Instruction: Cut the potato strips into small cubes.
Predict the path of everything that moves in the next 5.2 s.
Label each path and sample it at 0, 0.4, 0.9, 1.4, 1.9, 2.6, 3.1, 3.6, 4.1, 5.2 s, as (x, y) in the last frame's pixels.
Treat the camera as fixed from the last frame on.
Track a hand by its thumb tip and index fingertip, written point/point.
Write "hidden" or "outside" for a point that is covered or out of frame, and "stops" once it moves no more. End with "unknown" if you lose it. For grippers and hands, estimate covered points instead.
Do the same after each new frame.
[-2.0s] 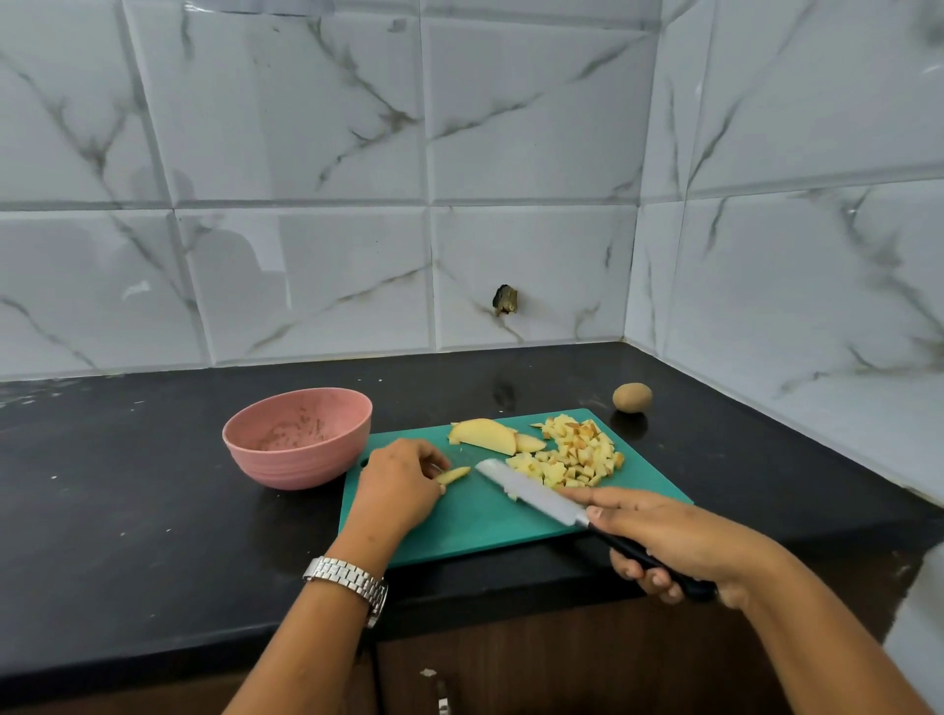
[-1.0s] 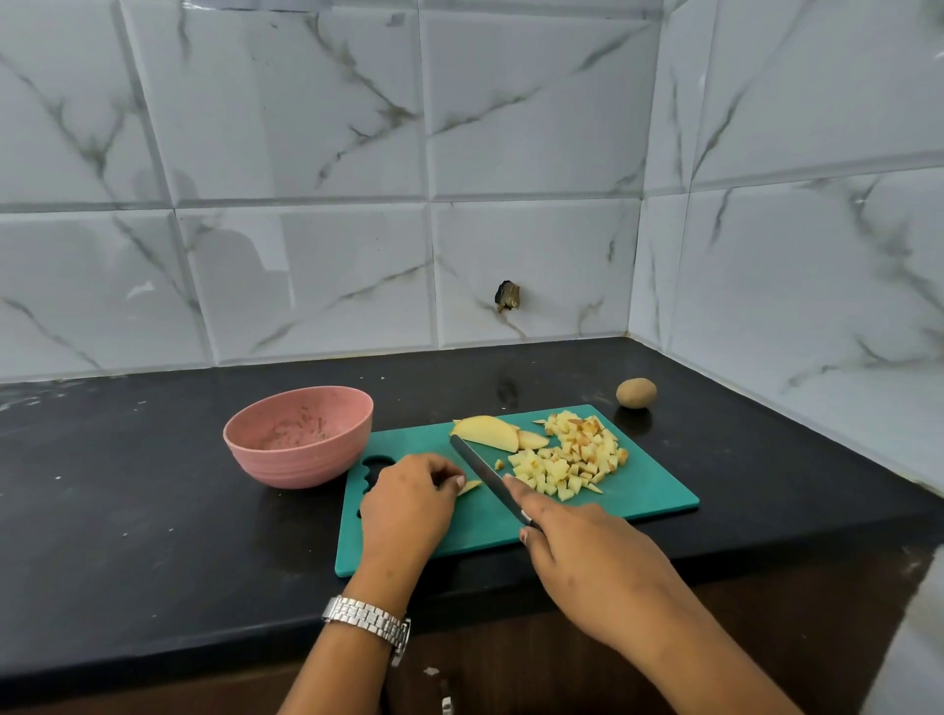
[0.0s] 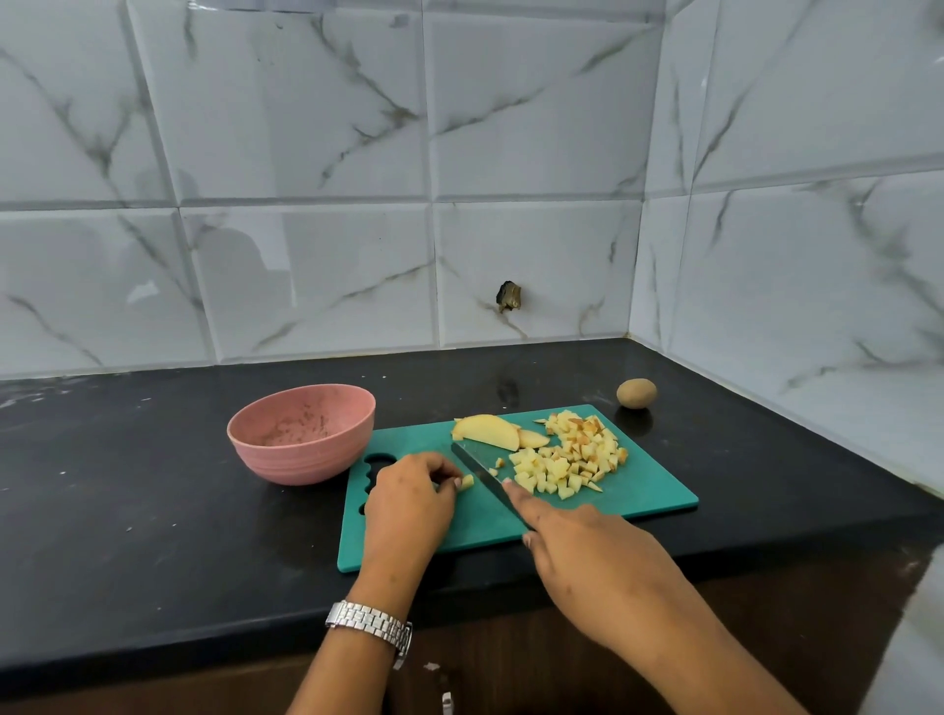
black-handled kitchen knife: (506, 500) (491, 495) (500, 502) (477, 497) (492, 509) (483, 498) (466, 500) (468, 503) (494, 505) (460, 507)
potato strip: (463, 482) (461, 484) (458, 484) (454, 486) (453, 488) (451, 490) (448, 491) (443, 494) (444, 494) (437, 497)
left hand: (457, 467)/(461, 465) (455, 470)/(461, 469) (455, 468)/(459, 467) (450, 467)/(454, 464) (447, 470)/(452, 461) (443, 473)/(446, 470) (439, 477)/(445, 478) (435, 477)/(441, 472) (440, 479)/(440, 480) (425, 488)/(434, 482)
right hand: (519, 520)/(497, 455) (525, 533)/(487, 458) (522, 529)/(497, 465) (506, 530)/(476, 459) (506, 529)/(482, 467) (513, 530)/(482, 456) (502, 540)/(469, 467) (498, 538)/(467, 466) (518, 531)/(488, 459) (493, 546)/(461, 476)

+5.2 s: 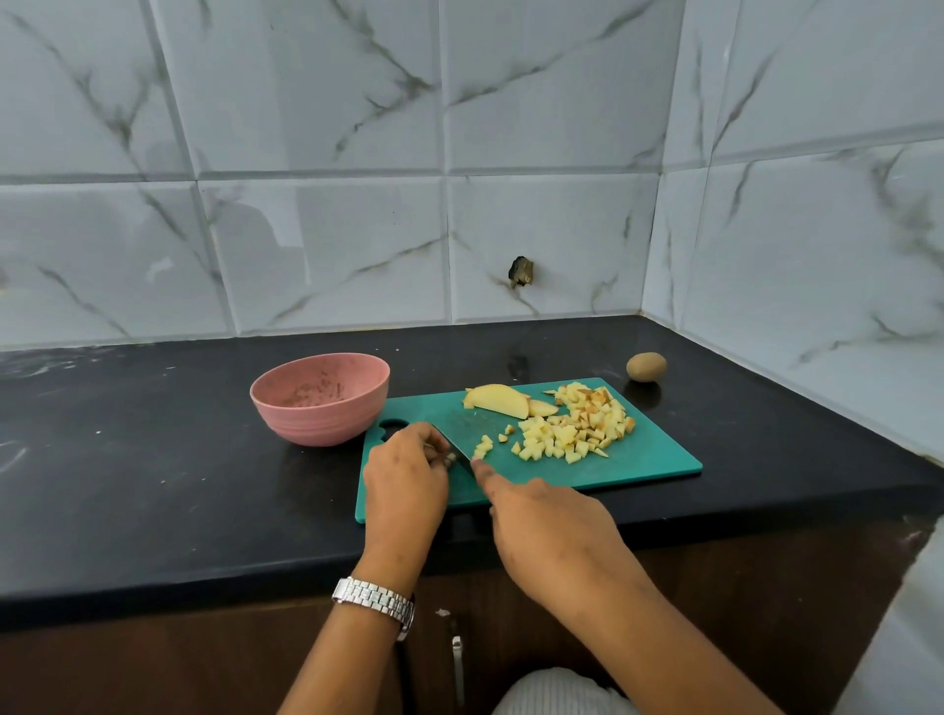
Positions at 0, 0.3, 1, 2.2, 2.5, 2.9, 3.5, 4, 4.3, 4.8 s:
black-handled kitchen knife: (470, 467) (479, 465) (461, 471) (460, 479) (454, 478) (546, 461) (572, 457) (571, 455) (582, 453) (502, 429)
broad potato slice: (497, 400) (497, 400) (497, 400) (497, 400) (497, 400) (497, 400) (497, 400) (497, 400) (506, 395) (447, 388)
left hand: (437, 450)/(446, 445) (436, 456)/(430, 429) (432, 455)/(423, 431) (432, 451)/(429, 438) (439, 457)/(430, 436) (459, 467)/(474, 387) (448, 459)/(451, 401) (481, 393)/(512, 370) (495, 390)/(505, 385) (439, 374)/(448, 372)
right hand: (501, 503)/(472, 438) (502, 492)/(473, 424) (487, 506)/(461, 435) (498, 535)/(469, 456) (479, 526)/(460, 455) (549, 474)/(542, 416) (575, 451)/(555, 419) (568, 446)/(548, 418) (576, 444)/(555, 408) (518, 435)/(498, 394)

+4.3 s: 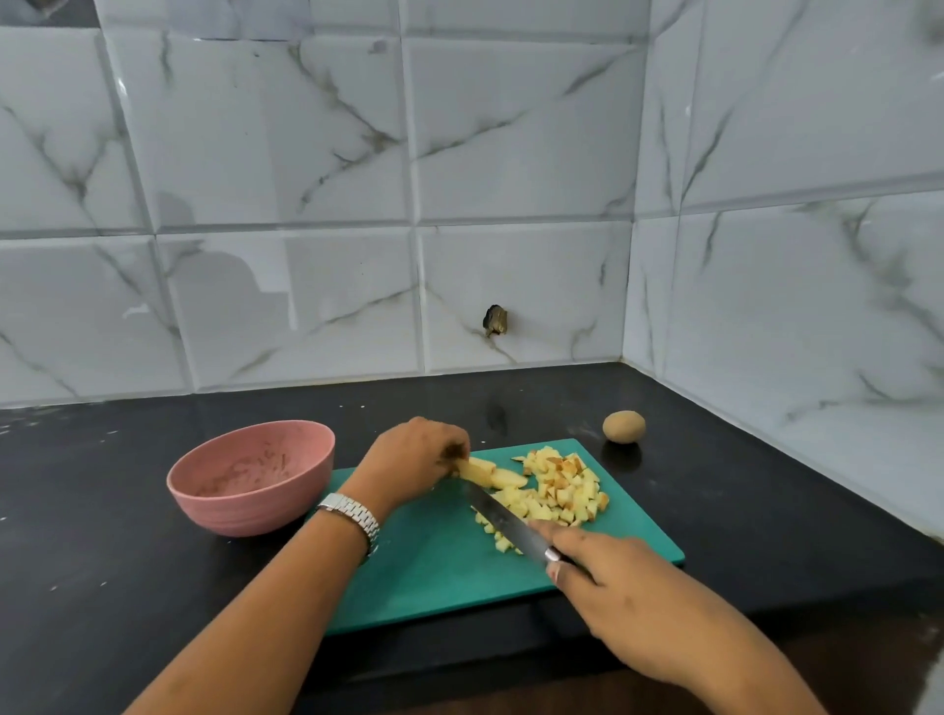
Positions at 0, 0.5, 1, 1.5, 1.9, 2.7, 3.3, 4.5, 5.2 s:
black-handled kitchen knife: (541, 550) (455, 513) (457, 525) (428, 524) (416, 508) (484, 554) (410, 516) (410, 540) (400, 546)
broad potato slice: (466, 467) (397, 463) (407, 516) (411, 514) (408, 513) (409, 518) (407, 520) (402, 518) (409, 515)
left hand: (455, 460)/(466, 454) (391, 446)/(400, 443) (404, 511)/(394, 465) (418, 526)/(401, 479) (417, 526)/(399, 479) (411, 524)/(396, 489) (405, 521)/(399, 487) (393, 520)/(395, 498) (391, 521)/(388, 497)
right hand: (533, 541)/(512, 492) (472, 522)/(453, 470) (455, 525)/(449, 469) (440, 534)/(423, 472) (439, 539)/(423, 487) (489, 551)/(466, 544) (428, 537)/(421, 510) (431, 558)/(409, 505) (430, 618)/(411, 523)

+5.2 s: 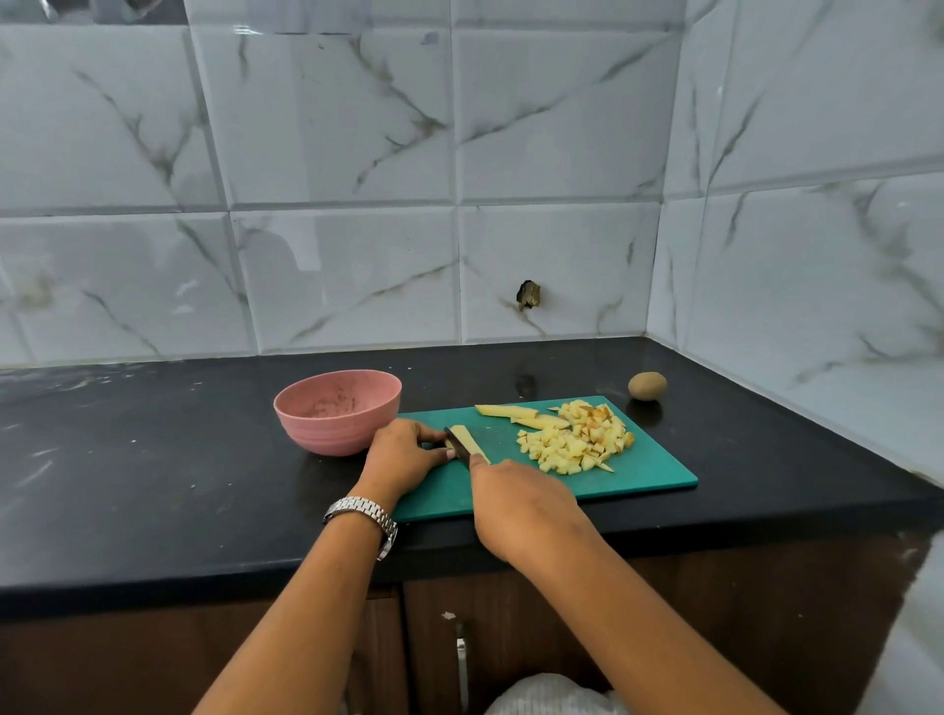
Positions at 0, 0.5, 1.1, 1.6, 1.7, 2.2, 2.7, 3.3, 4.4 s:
black-handled kitchen knife: (466, 458) (544, 482) (555, 443) (559, 444) (560, 443) (544, 447) (548, 447) (545, 485) (526, 475)
potato strip: hidden hidden hidden hidden hidden hidden (453, 439) (496, 471) (500, 470)
potato strip: hidden hidden hidden hidden (486, 415) (485, 419) (471, 427) stops
left hand: (450, 449)/(446, 432) (457, 450)/(448, 434) (487, 438)/(473, 423) (490, 427)/(459, 422) (474, 431)/(452, 416) (450, 432)/(451, 430) (453, 435)/(456, 431) (495, 455)/(494, 453) (494, 460)/(491, 447)
right hand: (492, 509)/(473, 444) (560, 488)/(520, 448) (559, 446)/(543, 406) (560, 448)/(549, 406) (561, 448)/(551, 406) (542, 451)/(535, 408) (548, 454)/(542, 411) (543, 496)/(530, 435) (561, 517)/(526, 444)

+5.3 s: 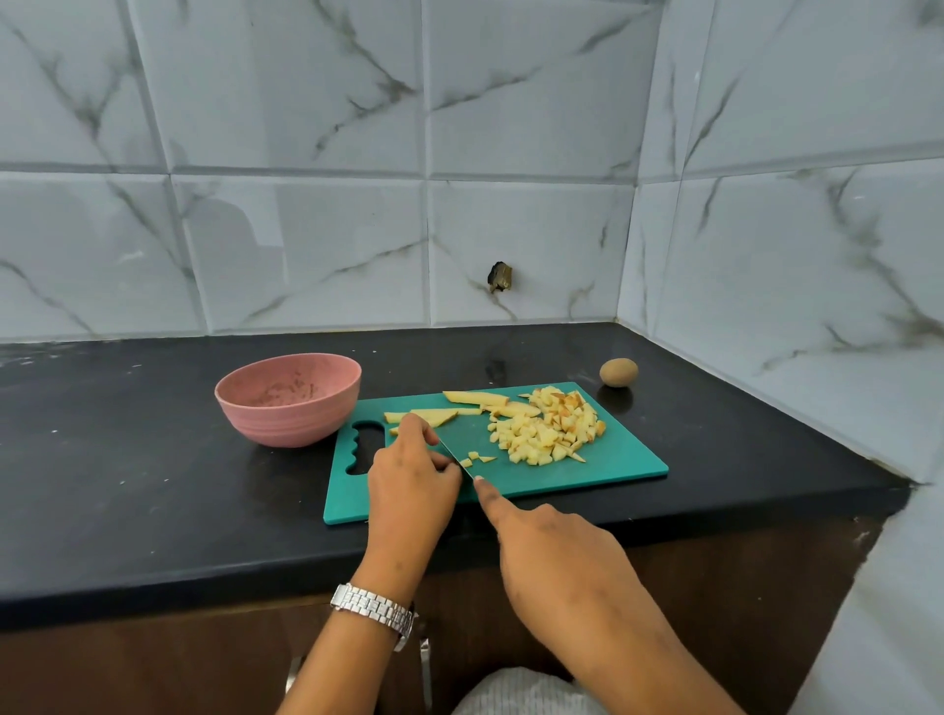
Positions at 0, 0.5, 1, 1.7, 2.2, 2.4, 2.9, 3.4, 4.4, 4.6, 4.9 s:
black-handled kitchen knife: (470, 476) (480, 481) (506, 487) (523, 481) (498, 483) (491, 475) (475, 463) (465, 464) (454, 465) (449, 473) (446, 459)
potato strip: (438, 422) (438, 422) (441, 413) (434, 437) (434, 452) (442, 448) (447, 448) (441, 448) (413, 457) stops
left hand: (451, 456)/(439, 436) (443, 450)/(430, 431) (411, 422)/(440, 407) (407, 435)/(411, 433) (405, 434)/(415, 437) (424, 431)/(432, 432) (438, 440)/(446, 440) (440, 441)/(443, 438) (418, 452)/(413, 429) (403, 448)/(412, 440) (403, 451)/(414, 443)
right hand: (516, 534)/(476, 451) (521, 531)/(485, 451) (511, 506)/(497, 445) (524, 491)/(509, 433) (500, 496)/(485, 435) (499, 493)/(482, 434) (501, 512)/(476, 440) (494, 518)/(469, 442) (481, 506)/(452, 431) (479, 511)/(448, 439) (473, 502)/(447, 432)

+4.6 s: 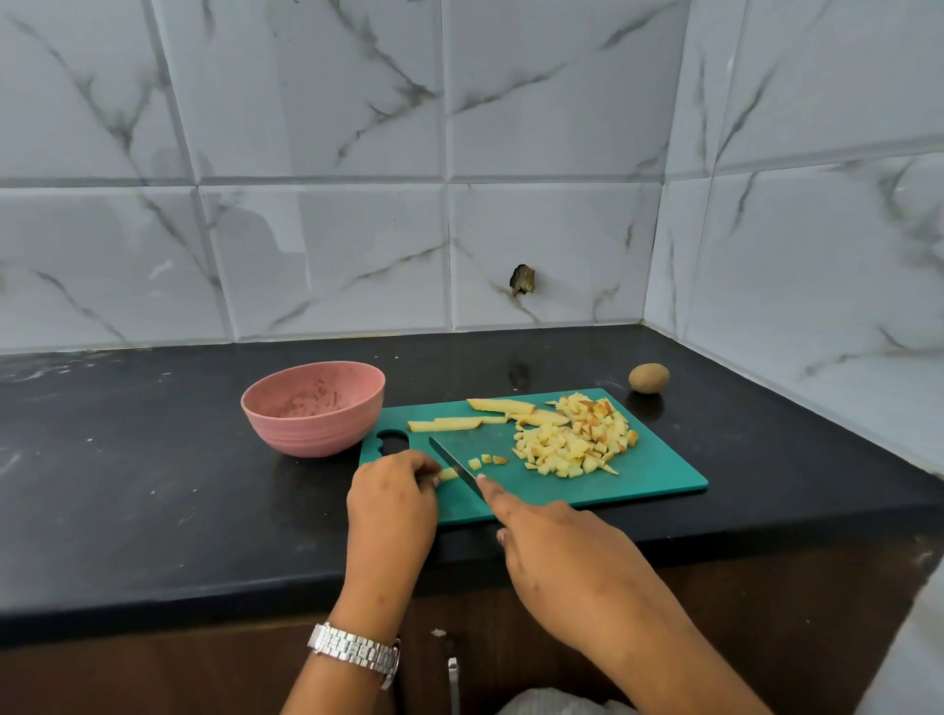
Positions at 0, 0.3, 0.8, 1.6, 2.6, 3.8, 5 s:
black-handled kitchen knife: (476, 488) (473, 472) (483, 477) (473, 484) (516, 478) (548, 487) (524, 484)
potato strip: (444, 426) (444, 426) (444, 426) (444, 426) (444, 426) (449, 450) (475, 461)
left hand: (428, 460)/(437, 452) (428, 462)/(440, 455) (441, 461)/(446, 453) (438, 462)/(445, 460) (435, 459)/(454, 448) (427, 452)/(434, 446) (457, 449)/(466, 443)
right hand: (509, 528)/(475, 452) (502, 517)/(473, 444) (511, 516)/(482, 442) (501, 521)/(471, 451) (520, 497)/(504, 432) (544, 489)/(529, 438) (530, 497)/(511, 441)

